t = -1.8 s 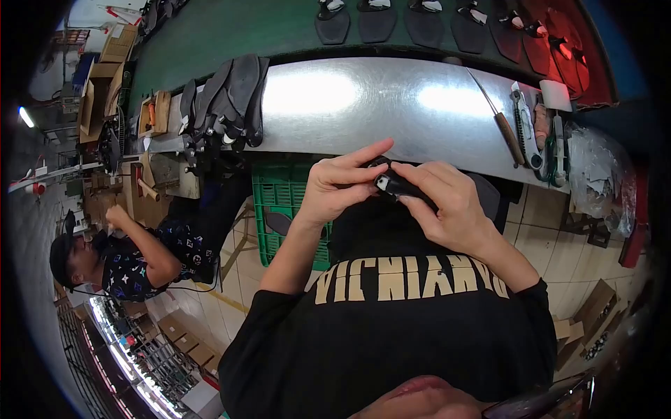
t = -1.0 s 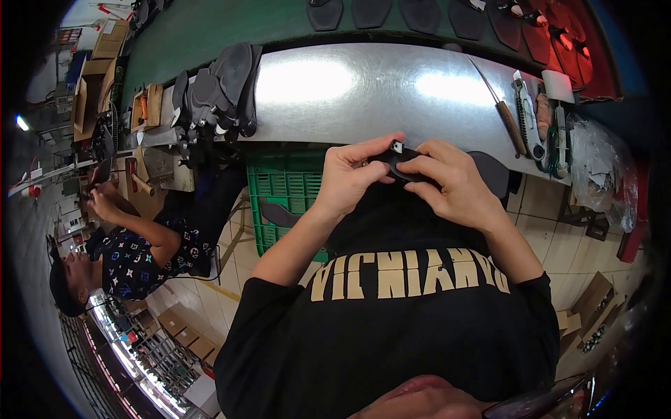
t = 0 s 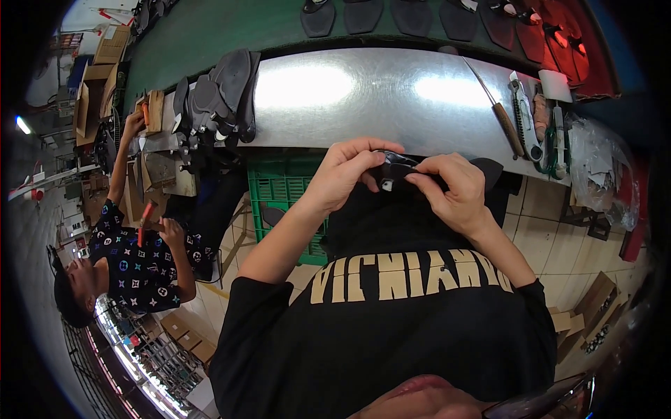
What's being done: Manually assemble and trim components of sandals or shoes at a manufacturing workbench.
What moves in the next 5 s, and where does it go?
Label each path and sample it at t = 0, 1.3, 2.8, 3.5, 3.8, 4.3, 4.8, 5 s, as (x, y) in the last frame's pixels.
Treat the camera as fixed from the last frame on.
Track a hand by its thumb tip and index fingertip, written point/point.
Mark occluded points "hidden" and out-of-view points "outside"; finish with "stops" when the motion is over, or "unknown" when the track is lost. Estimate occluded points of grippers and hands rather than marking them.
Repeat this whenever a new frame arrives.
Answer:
black sandal sole with heel: (440, 173) (400, 150) (396, 108) (420, 126) (420, 125) (320, 131) (308, 106) (259, 74)
wooden-handled awl: (499, 112) (499, 112) (408, 161) (391, 179) (401, 171) (401, 170) (378, 191) (417, 140)
left hand: (381, 156)/(398, 148) (337, 139)/(346, 142) (351, 130)/(371, 136) (304, 138)/(363, 141) (293, 141)/(358, 140) (306, 118)/(342, 133) (309, 115)/(341, 133) (257, 88)/(267, 96)
right hand: (416, 175)/(422, 170) (453, 118)/(461, 99) (406, 159)/(389, 145) (389, 181)/(379, 153) (399, 173)/(385, 160) (400, 170)/(394, 159) (382, 191)/(386, 189) (420, 145)/(419, 146)

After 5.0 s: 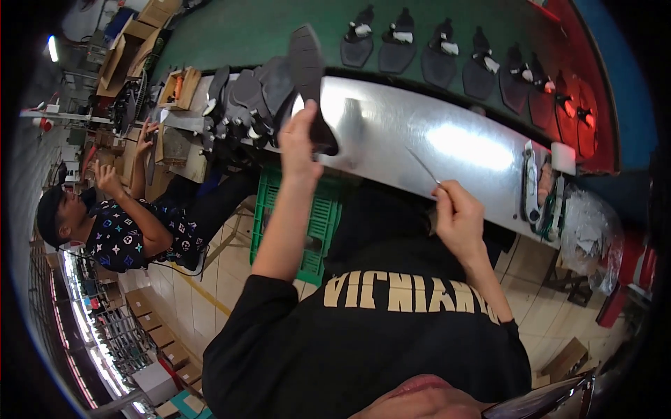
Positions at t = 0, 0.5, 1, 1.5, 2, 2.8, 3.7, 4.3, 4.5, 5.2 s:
black sandal sole with heel: (310, 89) (280, 89) stops
black sandal sole: (356, 43) (356, 43) (360, 36) (470, 181) (441, 204) (439, 211) (440, 212) (444, 218) stops
small black heel: (353, 31) (353, 31) (357, 41) (423, 173) (402, 180) (410, 186) (415, 189) (416, 189) (417, 186) (408, 206)
wooden-handled awl: (439, 186) (515, 174) (513, 173) (515, 175) stops
left hand: (309, 102)/(315, 112) (291, 42)/(273, 34) (363, 46)/(355, 38) (419, 175)/(428, 157) (398, 184)/(405, 163) (402, 198)/(410, 175) (400, 196)/(418, 176) (404, 200)/(419, 177) (406, 195)/(419, 173) (400, 183)/(416, 175)
right hand: (440, 191)/(439, 192) (517, 182)/(518, 170) (509, 183)/(518, 162) (481, 188)/(490, 161) (437, 217)/(446, 184) (437, 221)/(440, 191) (432, 213)/(433, 188) (423, 227)/(428, 210) (421, 223)/(430, 209) (430, 214)/(437, 206)

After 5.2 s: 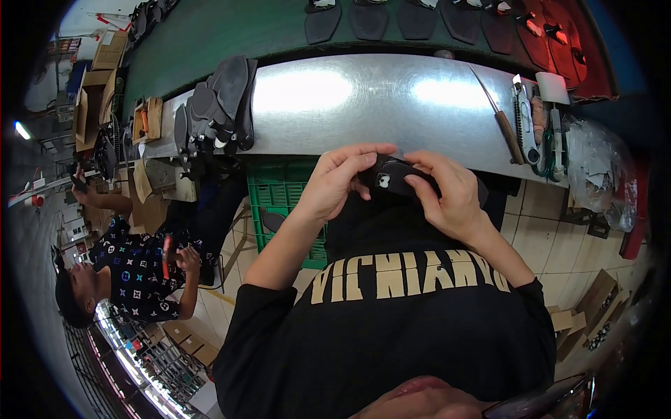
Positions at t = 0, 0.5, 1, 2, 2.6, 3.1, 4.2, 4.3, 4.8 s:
black sandal sole: (428, 181) (426, 185) (403, 141) (410, 106) (416, 133) (411, 127) (206, 91) stops
black sandal sole: (322, 21) (322, 21) (322, 21) (322, 21) (322, 21) (322, 21) (322, 21) (322, 21) (308, 12)
small black heel: (383, 177) (381, 187) (334, 162) (363, 167) (346, 166) (331, 158) hidden hidden hidden
wooden-handled awl: (500, 117) (500, 117) (500, 117) (409, 158) (413, 179) (382, 200) (492, 104) (504, 110) (497, 107)
left hand: (368, 154)/(386, 141) (385, 168)/(395, 163) (336, 136)/(346, 127) (356, 131)/(372, 138) (287, 153)/(361, 146) (265, 148)/(342, 136) (161, 118)/(157, 118) (169, 84)/(162, 82) (305, 15)/(295, 6)
right hand: (409, 180)/(413, 170) (408, 178)/(417, 173) (454, 122)/(454, 100) (412, 166)/(399, 145) (412, 175)/(391, 163) (392, 200)/(381, 194) (493, 111)/(490, 96) (502, 113)/(503, 97) (488, 116)/(490, 98)

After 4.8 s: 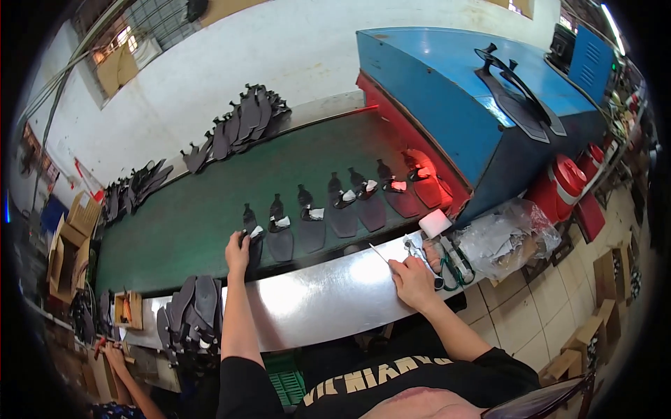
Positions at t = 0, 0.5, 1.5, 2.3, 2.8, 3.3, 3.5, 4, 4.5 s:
black sandal sole: (252, 237) (240, 230) (345, 341) (348, 345) (361, 342) (358, 343) (368, 339) stops
small black heel: (246, 234) (235, 238) (317, 343) (316, 347) (324, 349) (330, 340) (331, 338) (330, 336) (326, 345)
wooden-handled awl: (396, 269) (408, 274) (378, 287) stops
left hand: (249, 239)/(241, 230) (239, 241)/(232, 234) (316, 346)/(313, 332) (320, 353)/(315, 337) (322, 357)/(321, 340) (325, 349)/(328, 329) (325, 348)/(328, 328) (327, 348)/(330, 328) (314, 338)/(320, 320)
right hand: (396, 277)/(392, 264) (395, 286)/(392, 269) (356, 352)/(341, 330) (357, 354)/(339, 337) (356, 354)/(336, 337) (353, 351)/(343, 339) (353, 350)/(346, 344) (352, 358)/(345, 348) (347, 352)/(341, 342)

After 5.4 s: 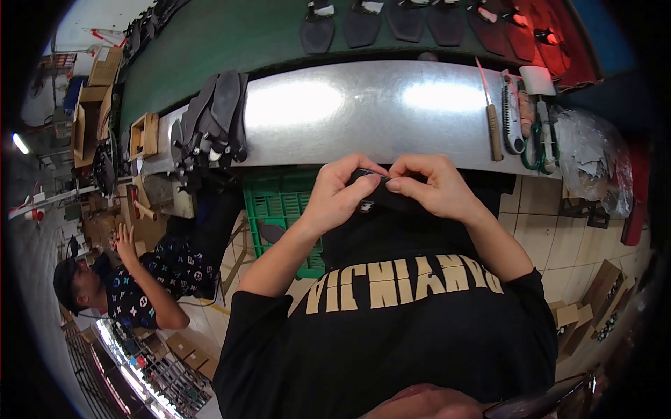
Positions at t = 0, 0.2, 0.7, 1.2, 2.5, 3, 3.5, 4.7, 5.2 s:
black sandal sole: (414, 193) (386, 150) (354, 103) (386, 113) (311, 117) (190, 106) (221, 108) stops
black sandal sole: (317, 28) (317, 28) (317, 28) (317, 28) (317, 28) (317, 28) (317, 28) (444, 152) (414, 165)
small black heel: (367, 200) (316, 173) (328, 166) (349, 174) (349, 169) hidden hidden hidden hidden
small black heel: (313, 14) (313, 14) (313, 14) (313, 14) (313, 14) (313, 14) (313, 14) (362, 144) (359, 161)
wooden-handled awl: (491, 111) (491, 111) (415, 156) (386, 167) (369, 185) (456, 113) (486, 109) (487, 119) (487, 119)
left hand: (374, 176)/(381, 177) (319, 152)/(327, 142) (320, 136)/(337, 136) (343, 139)/(356, 146) (314, 133)/(335, 151) (189, 115)/(199, 122) (265, 28)/(244, 20) (355, 150)/(360, 128) (353, 168)/(353, 144)
right hand: (393, 183)/(397, 182) (448, 120)/(450, 107) (427, 157)/(412, 133) (392, 171)/(378, 150) (378, 187)/(379, 186) (460, 123)/(454, 112) (491, 110)/(490, 90) (416, 160)/(433, 134) (405, 191)/(402, 150)

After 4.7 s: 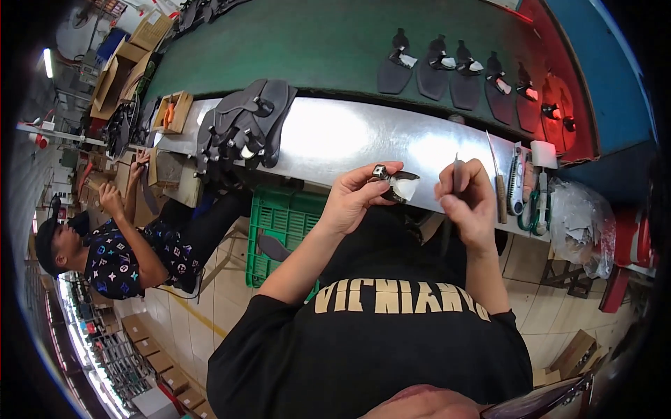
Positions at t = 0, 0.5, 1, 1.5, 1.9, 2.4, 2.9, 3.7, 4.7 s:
black sandal sole: (453, 204) (422, 212) (416, 213) (415, 218) (427, 230) (423, 224) (425, 225) (423, 231) (407, 227)
small black heel: (391, 182) (385, 195) (383, 193) (384, 196) (394, 211) (400, 201) (399, 196) (388, 217) (379, 221)
left hand: (385, 185)/(394, 168) (380, 201)/(385, 180) (381, 203)/(387, 179) (383, 207)/(387, 183) (382, 217)/(394, 198) (387, 208)/(403, 188) (390, 206)/(400, 186) (392, 192)/(405, 196) (387, 200)/(393, 196)
right hand: (438, 202)/(455, 185) (420, 228)/(426, 194) (416, 228)/(420, 199) (417, 229)/(418, 201) (415, 230)/(415, 203) (416, 227)/(414, 209) (409, 233)/(411, 217) (416, 221)/(425, 212) (433, 203)/(436, 194)

